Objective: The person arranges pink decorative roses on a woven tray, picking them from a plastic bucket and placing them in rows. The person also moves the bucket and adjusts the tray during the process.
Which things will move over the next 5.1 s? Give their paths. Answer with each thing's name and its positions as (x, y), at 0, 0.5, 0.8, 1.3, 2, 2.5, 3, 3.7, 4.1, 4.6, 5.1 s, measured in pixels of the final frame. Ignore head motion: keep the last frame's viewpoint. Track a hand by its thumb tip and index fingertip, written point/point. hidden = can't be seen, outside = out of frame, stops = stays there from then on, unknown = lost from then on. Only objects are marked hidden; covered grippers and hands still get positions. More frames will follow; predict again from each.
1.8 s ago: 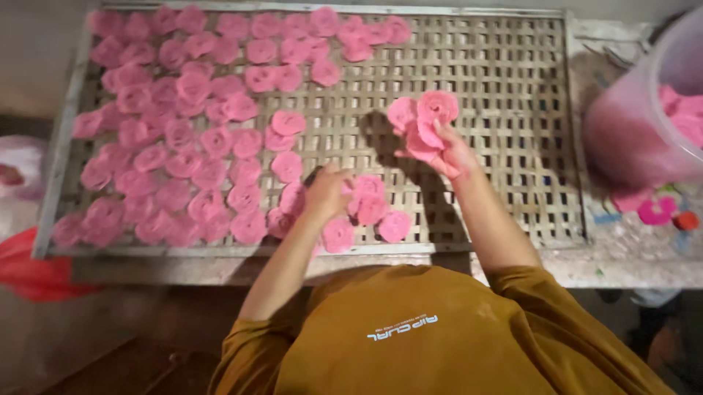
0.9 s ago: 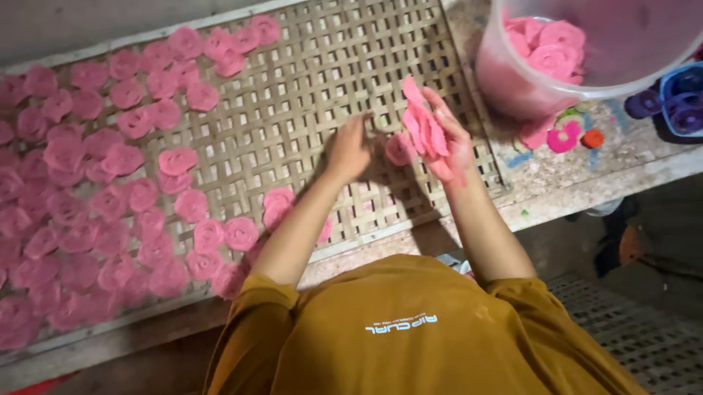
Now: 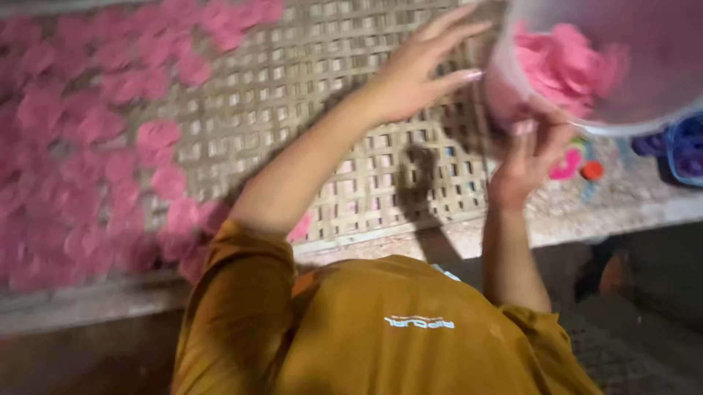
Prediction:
translucent plastic bucket: (588, 64) (588, 64) (588, 64) (588, 64) (588, 64) (588, 64) (588, 64) (588, 64) (588, 64) (605, 61) (438, 118)
handful of pink roses: (215, 215) (240, 222) (253, 194) (309, 191) hidden hidden hidden hidden hidden hidden hidden
pink rose: hidden (241, 242) (240, 228) (294, 194) hidden hidden hidden hidden hidden hidden hidden
handful of pink roses: hidden hidden hidden hidden hidden (237, 190) (220, 196) (248, 168) (618, 39) hidden hidden
left hand: (465, 83)/(472, 31) (242, 257)/(218, 212) (235, 249)/(232, 224) (271, 192)/(275, 184) (257, 212)/(243, 186) (233, 251)/(205, 214) (206, 222)/(186, 200) (232, 180)/(214, 153) (312, 157)/(312, 130) (254, 180)/(247, 160) (186, 197)/(173, 177)
right hand: (513, 127)/(525, 113) (266, 226)/(241, 193) (277, 200)/(266, 164) (334, 175)/(323, 173) (450, 90)/(461, 67) (246, 205)/(236, 173) (237, 193)/(238, 165) (263, 164)/(255, 155) (591, 63)/(651, 45) (623, 98)/(594, 101) (520, 174)/(489, 157)

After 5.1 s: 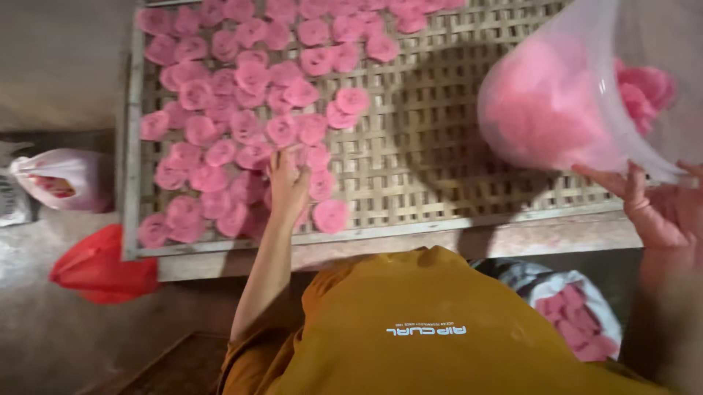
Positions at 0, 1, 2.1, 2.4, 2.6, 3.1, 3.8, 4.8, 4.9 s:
translucent plastic bucket: (599, 93) (453, 132) stops
handful of pink roses: (347, 106) (359, 104) (382, 84) hidden hidden hidden hidden hidden hidden
handful of pink roses: hidden hidden hidden (330, 172) (330, 172) (341, 153) (348, 209) hidden hidden
handful of pink roses: hidden hidden hidden hidden (309, 194) (290, 168) (311, 185) hidden hidden
left hand: (311, 165)/(302, 145) (303, 135)/(294, 104) (306, 115)/(306, 71) (317, 223)/(320, 155) (313, 213)/(313, 166) (291, 172)/(293, 152) (303, 185)/(293, 171) (266, 178)/(248, 144) (266, 200)/(243, 160)
right hand: (686, 165)/(636, 145) (356, 119)/(357, 92) (402, 109)/(398, 78) (487, 167)/(518, 108) (358, 198)/(349, 146) (352, 173)/(348, 152) (351, 224)/(361, 190) unknown

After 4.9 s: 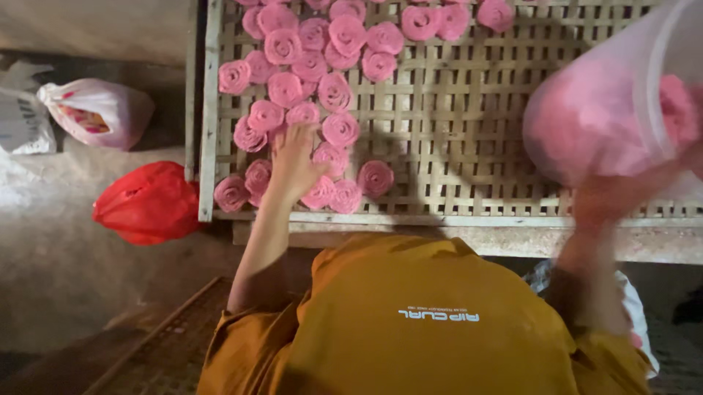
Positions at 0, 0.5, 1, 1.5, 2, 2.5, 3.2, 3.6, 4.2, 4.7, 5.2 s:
handful of pink roses: hidden (361, 133) (359, 140) (352, 100) (442, 138) hidden hidden hidden hidden hidden hidden
handful of pink roses: hidden hidden (307, 127) (292, 114) (375, 101) hidden hidden hidden hidden hidden hidden
handful of pink roses: hidden hidden hidden hidden hidden (348, 179) (377, 166) (396, 180) outside hidden hidden
handful of pink roses: hidden hidden hidden hidden hidden (313, 178) (314, 178) (342, 183) hidden hidden hidden
handful of pink roses: hidden hidden hidden hidden hidden hidden (262, 178) (262, 178) (262, 178) (313, 175) (318, 164)
handful of pink roses: hidden hidden hidden hidden hidden hidden hidden hidden (337, 87) (343, 85) (358, 72)
left hand: (336, 162)/(316, 117) (321, 155)/(308, 115) (307, 149)/(310, 116) (282, 118)/(272, 98) (365, 108)/(369, 96) (303, 173)/(302, 156) (310, 182)/(310, 161) (350, 186)/(342, 144) (393, 185)/(382, 153) (330, 198)/(305, 167) (307, 190)/(293, 149)
right hand: (526, 168)/(538, 131) (361, 157)/(363, 119) (363, 149)/(368, 112) (357, 110)/(356, 88) (458, 148)/(463, 119) (512, 181)/(543, 118) (378, 180)/(368, 164) (394, 192)/(387, 171) outside (369, 116)/(346, 84) (375, 81)/(365, 58)

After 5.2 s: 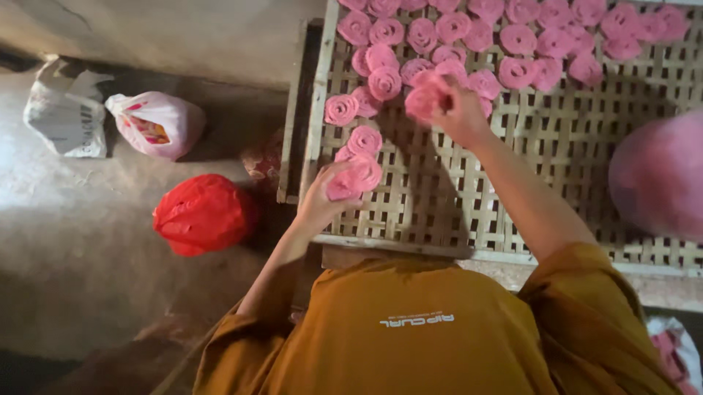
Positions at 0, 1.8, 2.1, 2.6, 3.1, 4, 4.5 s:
translucent plastic bucket: (659, 176) (659, 176) outside outside (621, 99) (198, 194) (226, 166)
left hand: (362, 205)/(352, 164) (406, 168)/(389, 136) (475, 179)/(478, 147) (664, 170)/(631, 113) (532, 228)/(475, 175) (196, 251)/(187, 251) (211, 202)/(192, 204)
right hand: (436, 107)/(430, 84) outside outside outside outside (342, 165)/(336, 134) (302, 144)/(299, 114)

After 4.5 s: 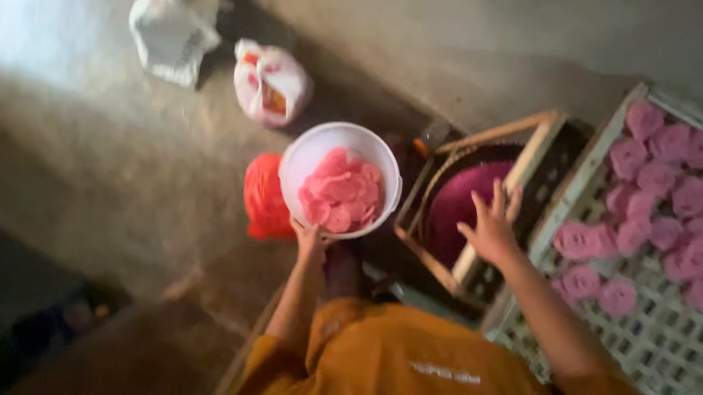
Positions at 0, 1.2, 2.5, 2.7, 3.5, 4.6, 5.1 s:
translucent plastic bucket: (339, 181) (332, 121) (406, 153) stops
pile of pink roses: (648, 203) (648, 203) (648, 203) (648, 203) (680, 211) outside (625, 285)
left hand: (319, 226)/(295, 213) (351, 156)/(347, 147) (566, 372)/(586, 337) (593, 374)/(619, 343) outside outside (694, 214)/(701, 182)
right hand: (460, 229)/(474, 195) (414, 253)/(428, 240) outside outside outside outside outside

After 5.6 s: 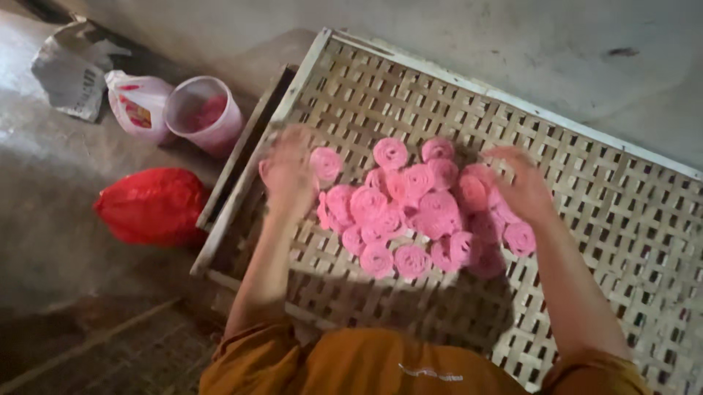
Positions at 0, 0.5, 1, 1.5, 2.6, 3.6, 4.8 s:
pile of pink roses: (417, 208) (408, 202) (402, 195) (412, 207) (401, 223) (388, 175) (388, 175)
left hand: (317, 162)/(308, 136) (352, 180)/(351, 155) (376, 198)/(367, 169) (383, 170)/(371, 139) (465, 261)/(479, 236) outside (531, 388)/(546, 372)
right hand: (486, 175)/(489, 156) (456, 208)/(459, 178) (406, 185)/(412, 169) (496, 219)/(507, 211) (446, 380)/(483, 370) outside outside

